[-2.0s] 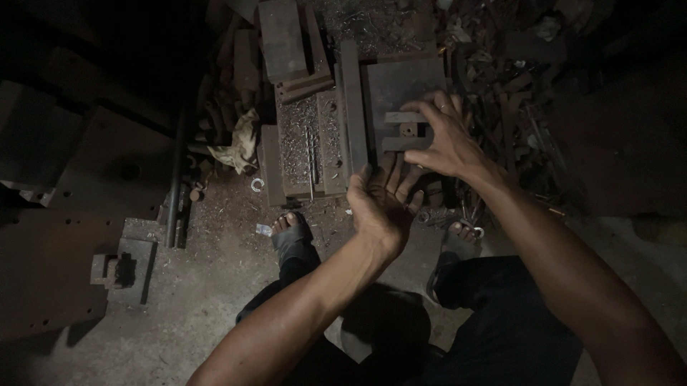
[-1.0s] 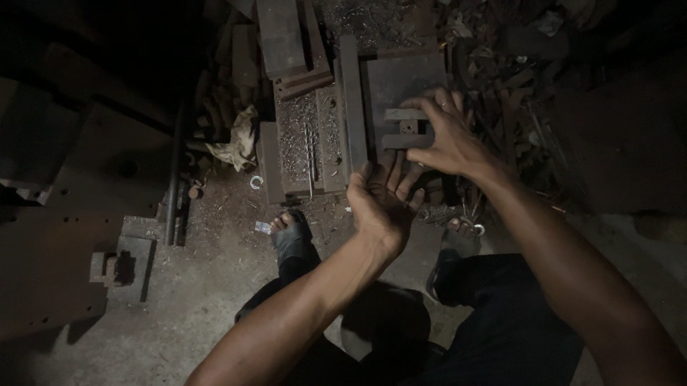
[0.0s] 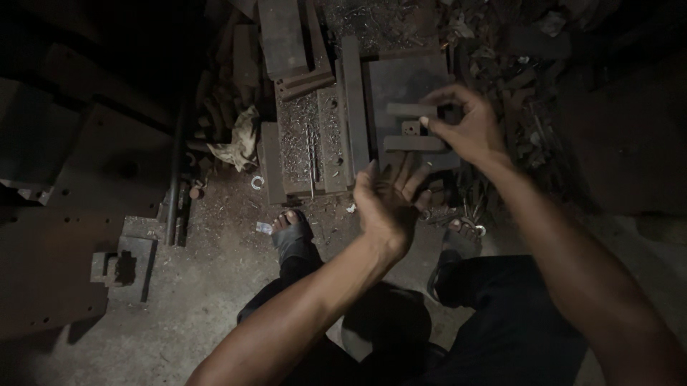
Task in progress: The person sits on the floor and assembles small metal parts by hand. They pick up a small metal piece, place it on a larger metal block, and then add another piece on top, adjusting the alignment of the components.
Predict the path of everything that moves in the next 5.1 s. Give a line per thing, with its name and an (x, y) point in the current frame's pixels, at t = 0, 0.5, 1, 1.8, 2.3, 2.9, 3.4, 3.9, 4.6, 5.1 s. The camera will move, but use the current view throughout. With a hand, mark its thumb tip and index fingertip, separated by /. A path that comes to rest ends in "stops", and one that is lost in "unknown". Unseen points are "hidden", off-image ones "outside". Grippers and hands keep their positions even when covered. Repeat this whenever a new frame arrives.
short steel bar with bright face: (411, 109) (411, 104) (414, 103) (415, 120) (413, 120) (420, 125) stops
dark steel bar with rounded end: (413, 143) (413, 143) (413, 143) (415, 149) (413, 149) (411, 151) (398, 150) (396, 145) (397, 141) (396, 134)
left hand: (369, 165)/(406, 148) (369, 166)/(407, 148) (366, 166)/(404, 151) (367, 169)/(407, 152) (384, 165)/(407, 154) (390, 167)/(398, 157) (411, 162)/(393, 147) (436, 179)/(400, 128) (440, 181)/(402, 130) (439, 183)/(404, 132)
right hand: (422, 125)/(427, 102) (424, 121)/(431, 91) (428, 115)/(437, 88) (431, 135)/(434, 110) (434, 127)/(434, 114) (438, 128)/(428, 112) (434, 131)/(427, 106) (422, 126)/(434, 102) (423, 124)/(428, 95) (423, 124)/(426, 91)

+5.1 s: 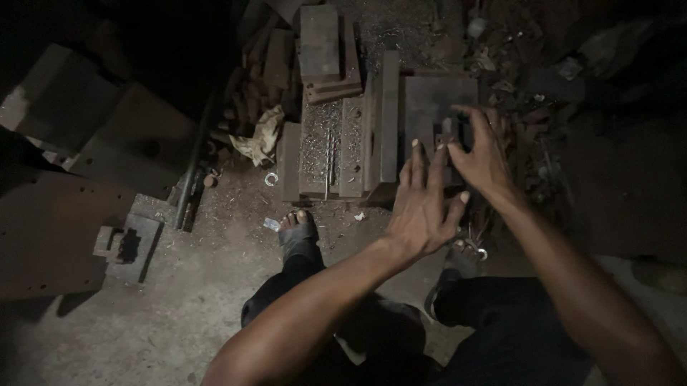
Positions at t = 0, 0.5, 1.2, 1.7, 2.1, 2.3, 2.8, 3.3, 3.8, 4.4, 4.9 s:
short steel bar with bright face: (451, 137) (449, 137) (451, 138) (453, 137) (452, 134) (450, 134) (436, 140) (425, 147) (424, 145) (445, 149) (457, 147)
dark steel bar with rounded end: (426, 145) (425, 140) (427, 138) (432, 136) (434, 137) (433, 140) (429, 151) (425, 162) (426, 161) (428, 162) (454, 148)
small square metal block with hole: (440, 140) (436, 139) hidden hidden hidden hidden hidden hidden hidden (435, 156) (450, 152)
left hand: (464, 197)/(434, 144) (469, 192)/(436, 141) (471, 194)/(440, 140) (468, 197)/(438, 143) (470, 194)/(438, 143) (472, 193)/(436, 144) (467, 196)/(433, 144) (457, 198)/(420, 151) (456, 190)/(424, 139) (432, 198)/(428, 140) (446, 188)/(457, 120)
right hand: (449, 139)/(457, 108) (446, 133)/(466, 103) (442, 135)/(464, 101) (443, 130)/(463, 103) (442, 132)/(460, 106) (440, 129)/(458, 104) (424, 139)/(442, 112) (416, 146)/(433, 119) (415, 147)/(428, 124) (441, 139)/(444, 124) (454, 135)/(461, 127)

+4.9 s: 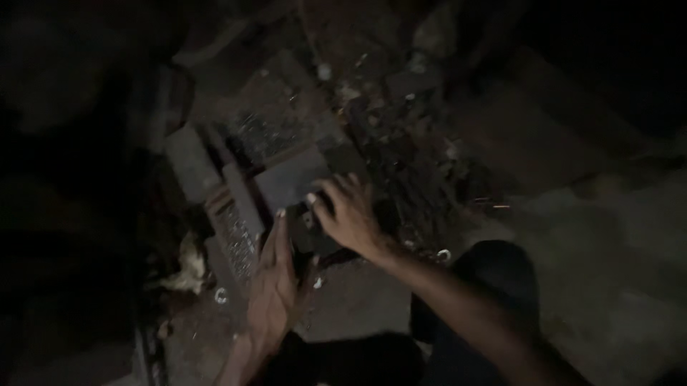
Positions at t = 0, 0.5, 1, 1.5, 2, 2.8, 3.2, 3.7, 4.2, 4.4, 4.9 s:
left hand: (316, 259)/(278, 210) (299, 267)/(293, 215) (321, 262)/(288, 214) (326, 264)/(294, 215) (330, 262)/(309, 224) (327, 259)/(310, 221) (326, 261)/(310, 221) (323, 260)/(312, 219) (323, 257)/(311, 221) (326, 259)/(311, 222) (329, 262)/(310, 222)
right hand: (313, 198)/(319, 185) (319, 239)/(311, 204) (339, 243)/(317, 207) (337, 243)/(317, 211) (336, 241)/(314, 209) (344, 241)/(311, 216) (339, 240)/(309, 214) (340, 240)/(310, 213) (340, 243)/(312, 214) (339, 243)/(310, 214) (340, 252)/(314, 216)

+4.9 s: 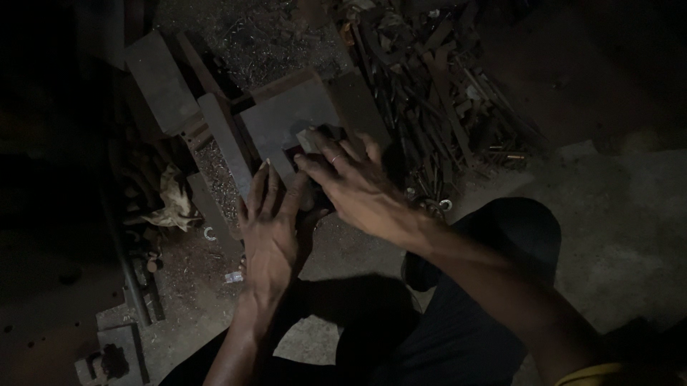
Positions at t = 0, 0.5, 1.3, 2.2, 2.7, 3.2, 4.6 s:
dark steel bar with rounded end: (289, 177) (276, 171) stops
left hand: (323, 214)/(301, 168) (355, 255)/(344, 242) (352, 299)/(347, 287) (369, 305)/(347, 282) (368, 304)/(350, 288) (364, 300)/(358, 280) (366, 300)/(351, 300)
right hand: (335, 203)/(306, 161) (335, 113)/(336, 69) outside/(268, 385) outside outside outside outside

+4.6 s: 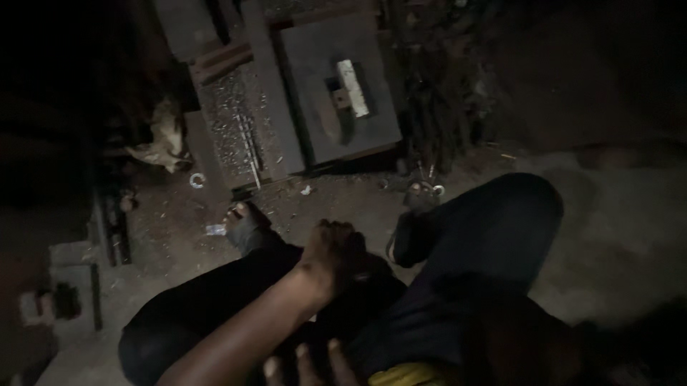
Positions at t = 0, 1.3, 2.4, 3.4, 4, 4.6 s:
short steel bar with bright face: (353, 88) (353, 88) (359, 119) (348, 138) stops
small square metal block with hole: (341, 99) (341, 99) (336, 123) (340, 125) (340, 120) (340, 118)
left hand: (364, 266)/(349, 265) (350, 154)/(307, 94) (359, 165)/(321, 92) (339, 160)/(322, 84) (344, 156)/(326, 75) (351, 146)/(318, 80)
right hand: outside/(294, 355) (369, 145)/(347, 61) (355, 144)/(354, 101) (357, 163)/(354, 77) (357, 154)/(341, 106) (358, 139)/(335, 108)

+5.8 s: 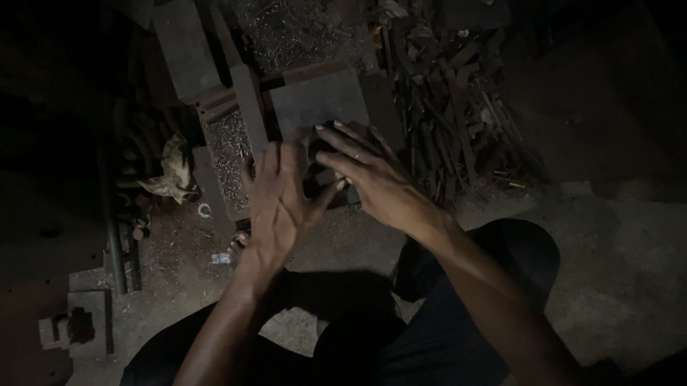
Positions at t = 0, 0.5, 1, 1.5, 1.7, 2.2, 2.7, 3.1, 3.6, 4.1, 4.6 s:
short steel bar with bright face: (336, 173) (334, 174) (336, 174) (338, 186) (341, 180) (338, 178) (335, 159) (339, 151) (332, 138) (342, 159) (348, 108)
dark steel bar with rounded end: (319, 139) (316, 141) (321, 143) (330, 148) (329, 147) (325, 146) (313, 133) (313, 133) (300, 136) (293, 173) hidden
small square metal block with hole: hidden (325, 159) (327, 159) (328, 167) (330, 164) (331, 162) (325, 151) (326, 148) (315, 142) (320, 166) hidden
left hand: (341, 182)/(302, 128) (339, 188)/(306, 127) (335, 187)/(314, 127) (285, 192)/(322, 131) (301, 184)/(324, 129) (333, 191)/(313, 131) (342, 175)/(300, 119) (332, 179)/(298, 118) (312, 175)/(292, 133) (296, 183)/(282, 159) (297, 185)/(271, 153)
right hand: (357, 180)/(321, 160) (351, 174)/(319, 141) (342, 188)/(330, 136) (334, 203)/(341, 134) (341, 198)/(340, 139) (345, 195)/(328, 142) (350, 167)/(352, 123) (350, 173)/(358, 129) (353, 173)/(352, 133) (330, 190)/(327, 129) (353, 154)/(345, 105)

